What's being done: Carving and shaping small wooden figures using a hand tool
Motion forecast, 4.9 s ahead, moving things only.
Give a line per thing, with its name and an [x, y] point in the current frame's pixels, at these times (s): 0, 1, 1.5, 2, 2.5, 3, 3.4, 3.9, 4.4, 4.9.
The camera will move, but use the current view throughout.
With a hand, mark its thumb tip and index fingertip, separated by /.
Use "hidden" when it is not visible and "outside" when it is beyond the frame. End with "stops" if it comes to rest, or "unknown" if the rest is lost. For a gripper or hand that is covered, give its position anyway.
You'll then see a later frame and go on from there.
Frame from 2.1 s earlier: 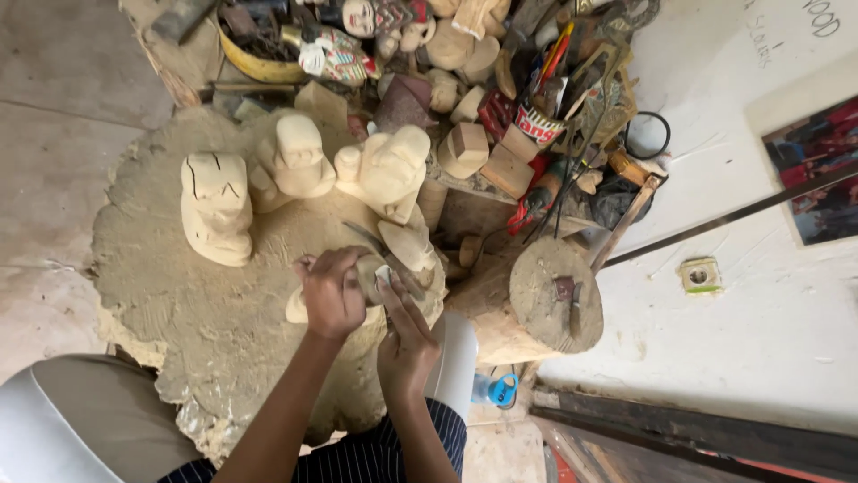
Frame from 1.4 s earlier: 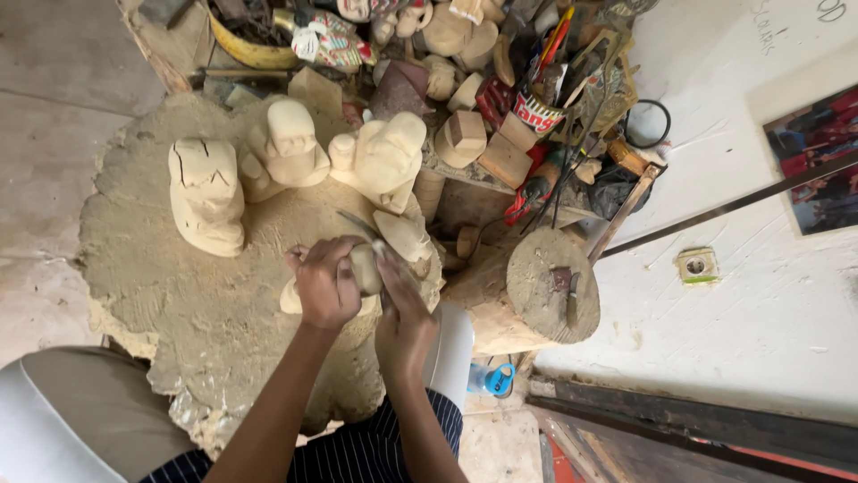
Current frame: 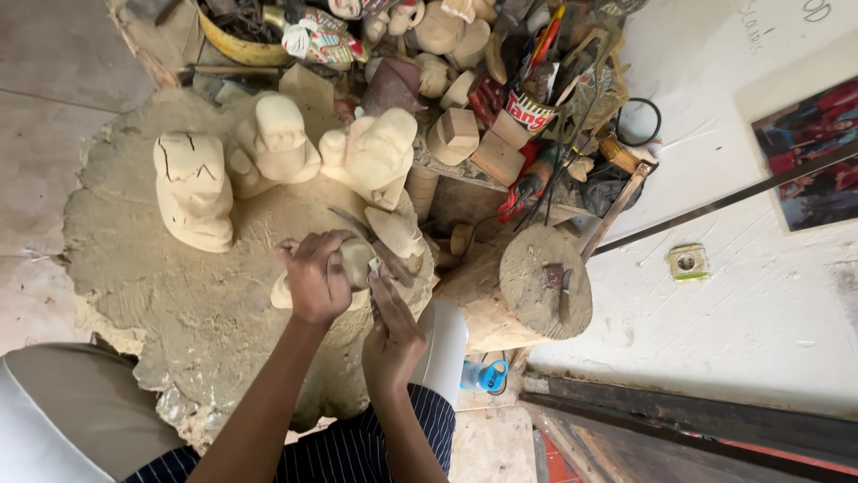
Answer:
dark brown sandpaper piece: [375, 272] [370, 242] [368, 239] [367, 235] [377, 257] [375, 259] [374, 269] [375, 254] [371, 240] [366, 232]
right hand: [388, 307]/[370, 278] [386, 282]/[368, 249] [387, 272]/[366, 238] [384, 275]/[369, 243] [392, 296]/[374, 259] [390, 294]/[371, 257] [387, 298]/[371, 268] [393, 289]/[369, 256] [388, 273]/[369, 242] [386, 263]/[370, 231]

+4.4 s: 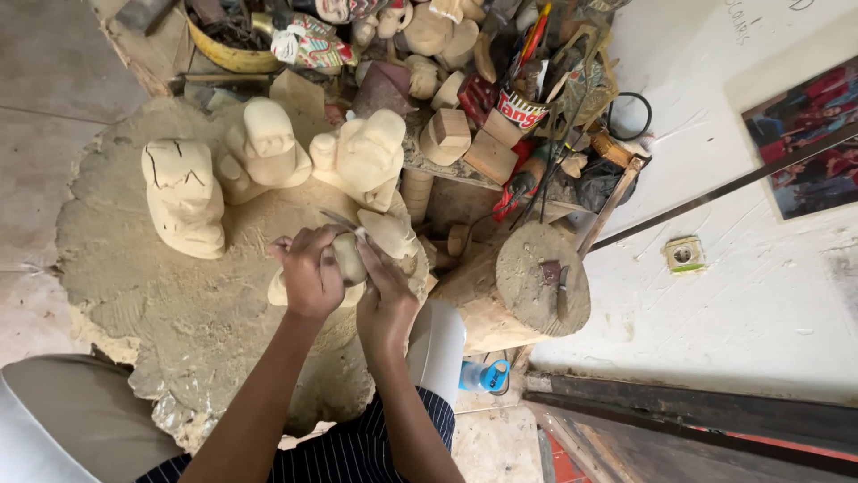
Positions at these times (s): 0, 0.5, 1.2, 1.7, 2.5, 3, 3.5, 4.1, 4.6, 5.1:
pale carved wooden figure: [341, 264] [342, 265] [341, 280] [330, 281] [338, 271] [337, 266] [318, 274] [323, 262] [326, 254] [319, 254]
dark brown sandpaper piece: [361, 239] [356, 231] [386, 291] [402, 306] [407, 317] [411, 324] [401, 325] [353, 248] [351, 261] [353, 273]
left hand: [330, 250]/[348, 231] [329, 245]/[351, 226] [368, 257]/[366, 247] [338, 209]/[348, 200] [375, 246]/[350, 220] [379, 289]/[318, 240] [327, 294]/[336, 239] [323, 237]/[329, 228] [315, 236]/[325, 231] [314, 237]/[324, 227]
right hand: [379, 272]/[359, 241] [377, 262]/[359, 230] [399, 289]/[402, 276] [417, 301]/[416, 289] [421, 310]/[421, 297] [425, 317]/[422, 306] [416, 317]/[411, 306] [355, 272]/[352, 241] [362, 281]/[358, 250] [366, 288]/[357, 256]

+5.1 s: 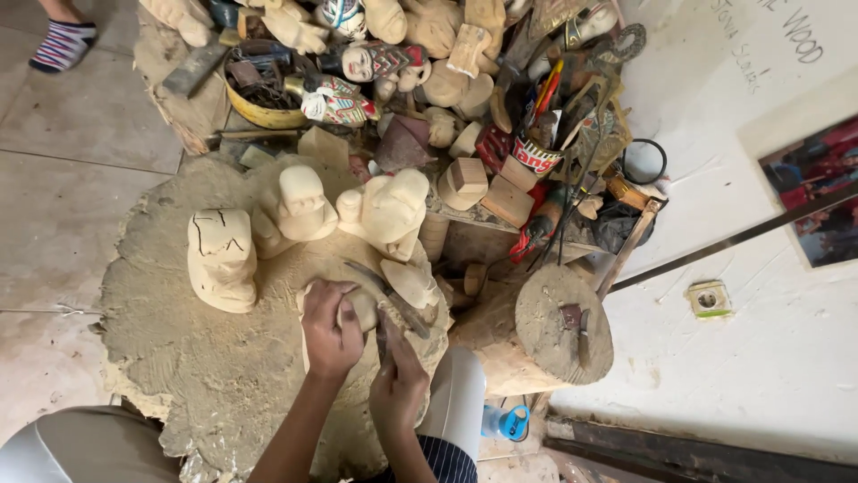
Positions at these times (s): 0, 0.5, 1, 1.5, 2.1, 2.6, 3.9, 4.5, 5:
pale carved wooden figure: [350, 317] [351, 316] [352, 313] [355, 315] [363, 319] stops
dark brown sandpaper piece: [382, 335] [382, 328] [378, 303] [373, 292] [392, 318] [391, 321] [391, 334] [395, 314] [395, 331]
left hand: [346, 301]/[355, 289] [347, 300]/[356, 286] [347, 297]/[357, 284] [348, 299]/[357, 284] [356, 302]/[368, 294] stops
right hand: [394, 350]/[387, 320] [390, 341]/[387, 308] [385, 322]/[384, 300] [388, 319]/[370, 280] [405, 348]/[396, 314] [404, 346]/[394, 315] [402, 341]/[397, 314] [399, 320]/[392, 296] [403, 340]/[401, 308]

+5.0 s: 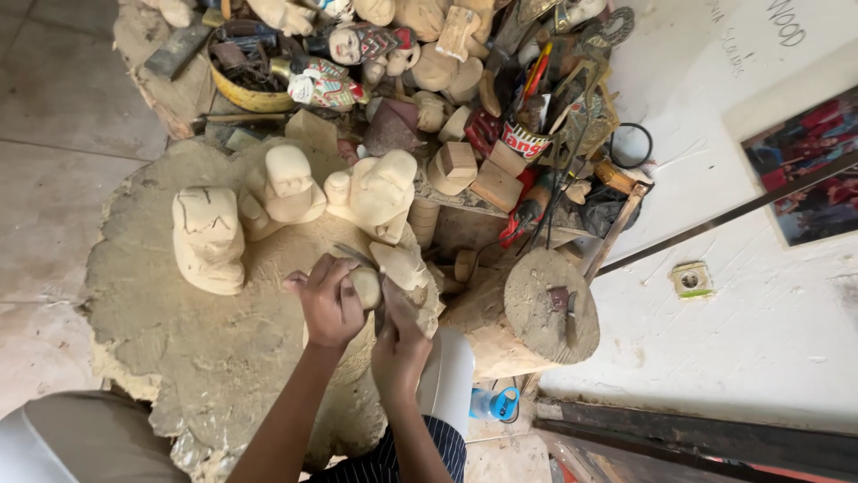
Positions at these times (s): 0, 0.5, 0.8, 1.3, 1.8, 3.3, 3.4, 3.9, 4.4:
pale carved wooden figure: [355, 293] [359, 294] [345, 300] [326, 299] [315, 307] [300, 336] [303, 331] [326, 331] [318, 309]
dark brown sandpaper piece: [382, 306] [388, 331] [414, 333] [393, 346] [381, 352] [386, 314] [354, 338] [390, 300] [394, 342]
left hand: [347, 281]/[360, 268] [353, 277]/[364, 269] [338, 269]/[354, 265] [357, 320]/[329, 252] [332, 333]/[293, 287] [309, 359]/[284, 320] [317, 366]/[285, 318] [332, 371]/[300, 317] [330, 337]/[292, 300]
right hand: [391, 315]/[388, 284] [393, 338]/[384, 318] [427, 332]/[431, 315] [405, 344]/[405, 327] [394, 348]/[393, 331] [390, 307]/[395, 314] [357, 333]/[365, 332] [384, 290]/[395, 290] [398, 330]/[406, 334]

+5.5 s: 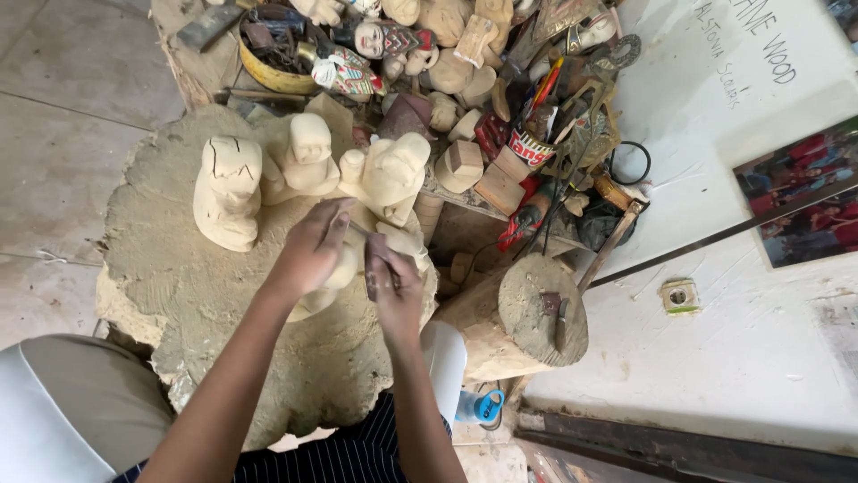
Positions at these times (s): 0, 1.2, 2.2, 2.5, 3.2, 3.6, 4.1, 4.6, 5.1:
pale carved wooden figure: [328, 275] [328, 267] [339, 244] [343, 245] [340, 239] [342, 240] [337, 231] stops
dark brown sandpaper piece: [377, 263] [362, 245] [392, 212] [397, 219] [396, 214] [400, 210] [389, 199] [389, 189] [384, 192]
left hand: [344, 213]/[356, 202] [351, 282]/[319, 231] [384, 260]/[378, 205] [381, 256]/[381, 203] [381, 245]/[378, 196] [380, 240]/[378, 196] [372, 227]/[370, 180] [381, 231]/[364, 180] [377, 230]/[362, 179]
right hand: [377, 262]/[374, 247] [364, 245]/[352, 236] [391, 217]/[389, 197] [398, 225]/[396, 204] [393, 225]/[395, 202] [401, 222]/[402, 198] [392, 212]/[395, 189] [390, 194]/[386, 175] [389, 203]/[380, 176]

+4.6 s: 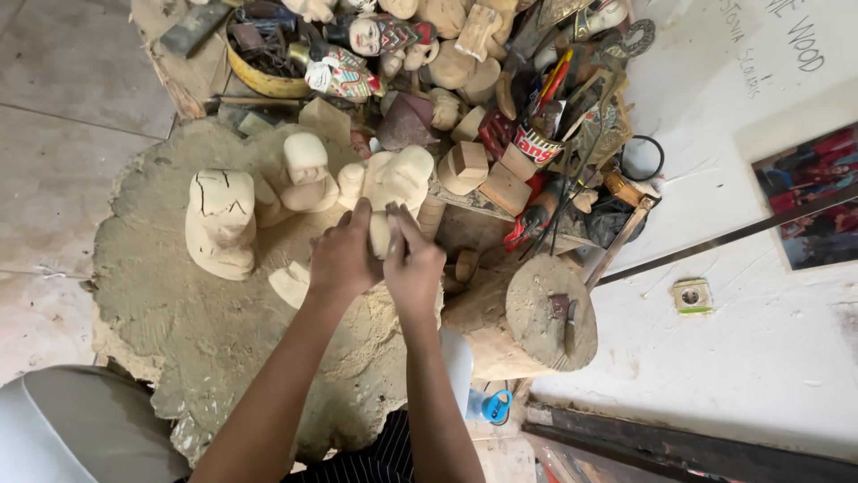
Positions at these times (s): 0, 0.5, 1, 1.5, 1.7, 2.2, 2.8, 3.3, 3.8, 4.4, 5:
pale carved wooden figure: [337, 264] [334, 265] [335, 265] [335, 267] [335, 263] [333, 265] [328, 259] [339, 293] [346, 297] [322, 300] [314, 297]
dark brown sandpaper piece: [394, 223] [389, 229] [390, 233] [395, 237] [389, 216] [384, 218] [427, 282] [395, 317] [376, 305] [352, 305] [349, 312]
left hand: [386, 262]/[367, 207] [382, 261]/[365, 206] [387, 271]/[364, 206] [382, 265]/[362, 207] [378, 260]/[365, 207] [382, 267]/[363, 206] [385, 258]/[341, 205] [352, 266]/[345, 252] [353, 266]/[357, 271] [294, 257]/[303, 267] [272, 261]/[282, 264]
right hand: [396, 228]/[390, 208] [395, 240]/[385, 212] [394, 254]/[383, 228] [390, 259]/[386, 234] [395, 232]/[388, 209] [400, 234]/[383, 210] [435, 277]/[432, 265] [412, 298]/[403, 295] [379, 323]/[379, 298] [359, 313]/[353, 293] [353, 329]/[345, 307]

